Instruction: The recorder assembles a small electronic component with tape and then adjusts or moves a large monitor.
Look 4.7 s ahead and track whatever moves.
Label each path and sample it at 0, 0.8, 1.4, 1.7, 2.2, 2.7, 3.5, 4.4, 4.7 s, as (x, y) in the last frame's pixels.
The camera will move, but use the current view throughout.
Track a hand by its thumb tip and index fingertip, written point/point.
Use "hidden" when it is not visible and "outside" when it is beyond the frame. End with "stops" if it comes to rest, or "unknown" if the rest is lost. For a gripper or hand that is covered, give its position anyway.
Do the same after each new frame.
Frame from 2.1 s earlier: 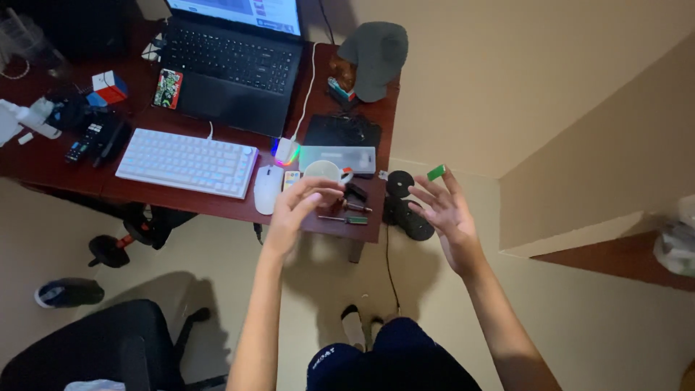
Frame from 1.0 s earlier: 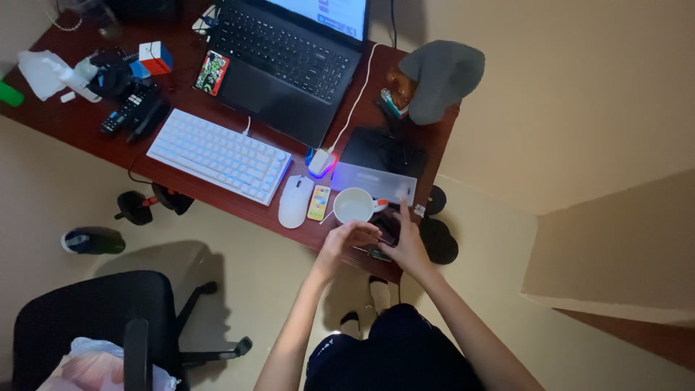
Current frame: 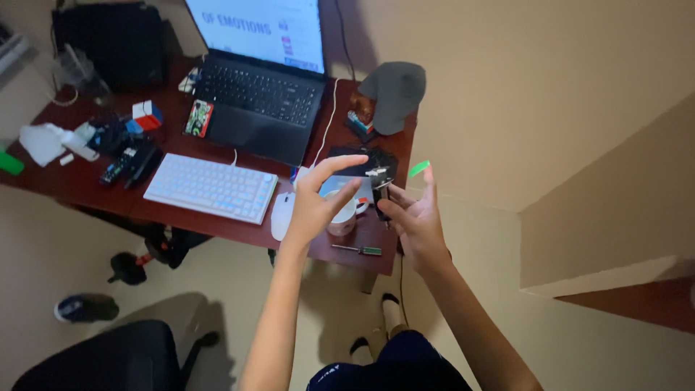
black metal screw clamp: (380, 193) (366, 199) (386, 217) (392, 228) (391, 234) (391, 236) (395, 253) (401, 271) (412, 293)
green-backed tape strip: (419, 168) (413, 175) (414, 193) (403, 199) (397, 198) (398, 196) (399, 215) (403, 225) (408, 242)
left hand: (359, 182)/(360, 161) (359, 180)/(361, 167) (379, 192)/(377, 177) (381, 193)/(380, 179) (379, 199)/(383, 184) (381, 198)/(385, 183) (389, 221)/(393, 199) (392, 231)/(396, 218) (393, 246)/(396, 236)
right hand: (384, 204)/(428, 165) (416, 198)/(419, 162) (425, 196)/(416, 177) (419, 201)/(484, 100) (411, 207)/(449, 124) (414, 201)/(437, 151) (409, 220)/(413, 207) (411, 232)/(416, 218) (420, 250)/(420, 235)

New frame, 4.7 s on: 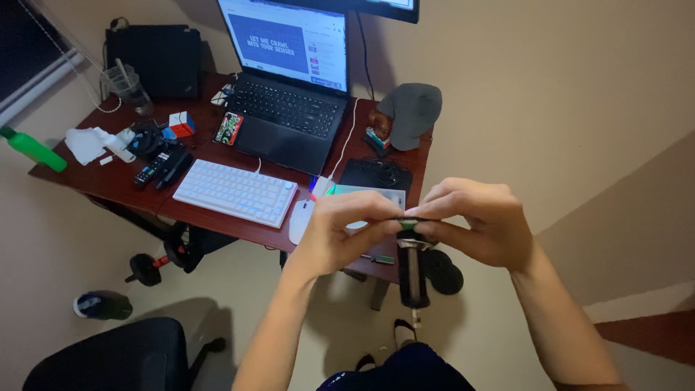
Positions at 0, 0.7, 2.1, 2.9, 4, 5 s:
black metal screw clamp: (412, 267) (394, 242) (381, 206) (391, 227) (388, 240) (392, 239)
green-backed tape strip: (408, 223) (386, 206) (362, 174) (388, 193) (394, 201) (389, 192)
left hand: (396, 227)/(397, 217) (374, 215)/(374, 204) (366, 184)/(356, 176) (383, 194)/(383, 183) (387, 208)/(387, 198) (386, 204)/(389, 195)
right hand: (419, 230)/(418, 214) (393, 212)/(388, 199) (399, 185)/(403, 182) (399, 192)/(402, 179) (406, 202)/(401, 192) (408, 203)/(400, 191)

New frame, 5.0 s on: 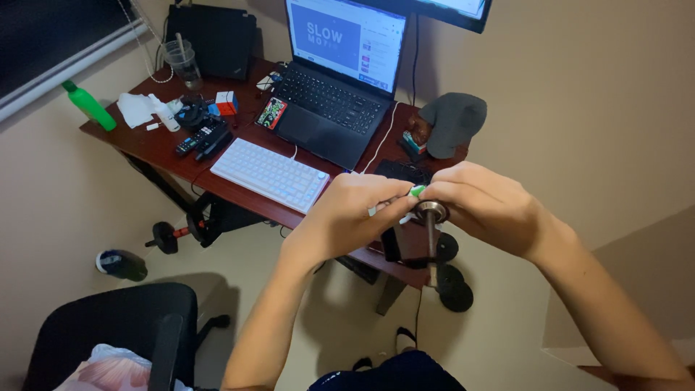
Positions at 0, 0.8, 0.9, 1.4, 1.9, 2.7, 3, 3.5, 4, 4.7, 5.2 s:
black metal screw clamp: (416, 237) (414, 235) (415, 235) (416, 234) (414, 234) (413, 232) (413, 232) (416, 235) (418, 212) stops
green-backed tape strip: (417, 191) (410, 190) (410, 192) (412, 192) hidden hidden hidden (419, 192) (418, 173) (412, 170) (410, 169)
left hand: (414, 202)/(417, 194) (412, 199)/(411, 199) (410, 199)/(411, 198) (410, 202)/(412, 201) (407, 202)/(411, 193) (406, 201)/(408, 194) (409, 202)/(403, 204) (411, 202)/(416, 186) (399, 195)/(407, 174) (403, 189)/(408, 163) (401, 186)/(405, 160)
right hand: (434, 204)/(430, 190) (435, 202)/(420, 188) (437, 201)/(422, 187) (435, 204)/(421, 188) (441, 206)/(411, 186) (438, 204)/(416, 187) (430, 206)/(415, 191) (447, 181)/(458, 173) (421, 190)/(434, 176) (417, 176)/(424, 169) (416, 168)/(427, 167)

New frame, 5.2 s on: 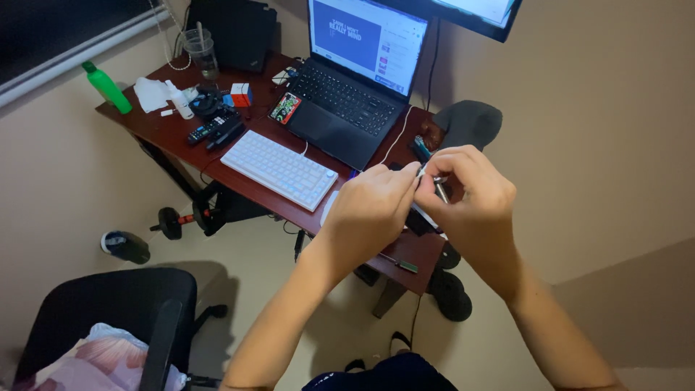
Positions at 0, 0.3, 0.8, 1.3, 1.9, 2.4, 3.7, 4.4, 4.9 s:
black metal screw clamp: (425, 212) (423, 212) (421, 214) (420, 215) (420, 212) (425, 210) (422, 215) (418, 218) (413, 222)
green-backed tape strip: (420, 173) (421, 171) (418, 170) (421, 172) (421, 165) (422, 162) (415, 178) (411, 178) (411, 184)
left hand: (410, 189)/(416, 164) (409, 188)/(413, 172) (415, 183)/(408, 183) (412, 189)/(416, 172) (417, 176)/(417, 165) (417, 178)/(420, 162) (416, 188)/(413, 164) (408, 182)/(408, 171) (403, 185)/(403, 172)
right hand: (426, 172)/(437, 172) (428, 175)/(436, 172) (427, 177)/(430, 172) (424, 175)/(432, 173) (432, 167)/(438, 164) (427, 171)/(430, 163) (424, 170)/(417, 166) (425, 175)/(420, 172) (418, 185)/(410, 168)

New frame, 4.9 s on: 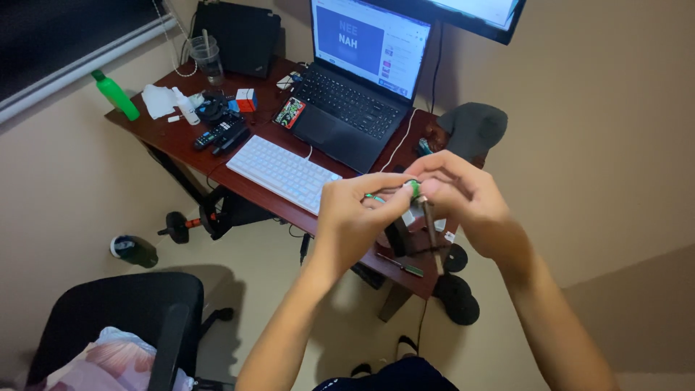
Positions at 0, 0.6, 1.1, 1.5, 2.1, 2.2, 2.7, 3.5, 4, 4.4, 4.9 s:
black metal screw clamp: (416, 227) (422, 221) (408, 196) (406, 200) (405, 198) (404, 197) (407, 197) (406, 200) (409, 198) (409, 203) (417, 233)
green-backed tape strip: (414, 189) (418, 181) (394, 158) (393, 161) (395, 164) (393, 163) (394, 161) (396, 165) (396, 168) (396, 171) (417, 195)
left hand: (406, 190)/(406, 177) (405, 188)/(406, 167) (388, 165)/(388, 150) (388, 168)/(386, 155) (388, 171)/(389, 158) (388, 170)/(388, 157) (387, 170)/(384, 156) (388, 173)/(387, 160) (392, 178)/(391, 165) (393, 179)/(390, 167) (405, 201)/(405, 184)
right hand: (422, 190)/(413, 173) (438, 201)/(441, 174) (442, 217)/(422, 236) (450, 212)/(418, 237) (436, 215)/(420, 218) (440, 212)/(414, 235) (431, 222)/(421, 228) (431, 226)/(423, 232) (426, 223)/(419, 232) (428, 227)/(432, 225) (459, 197)/(461, 183)

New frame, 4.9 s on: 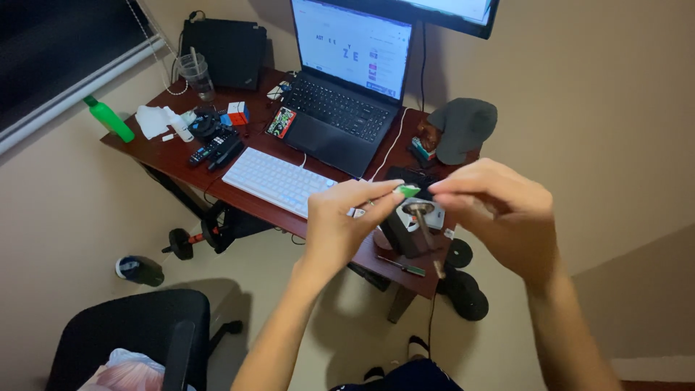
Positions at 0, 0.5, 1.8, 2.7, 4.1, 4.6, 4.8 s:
black metal screw clamp: (412, 228) (422, 235) (393, 219) (405, 255) (473, 251) (499, 249) (501, 243)
green-backed tape strip: (408, 191) (412, 194) (429, 185) (410, 243) hidden hidden hidden
left hand: (397, 198)/(395, 181) (409, 203)/(407, 183) (378, 195)/(381, 182) (389, 244)/(388, 237) (455, 236)/(452, 228) (479, 227)/(479, 222) (489, 219)/(491, 216)
right hand: (449, 190)/(449, 176) (428, 198)/(430, 198) (449, 182)/(444, 182) (417, 245)/(414, 247) (476, 229)/(469, 224) (503, 223)/(501, 221) (512, 220)/(508, 220)

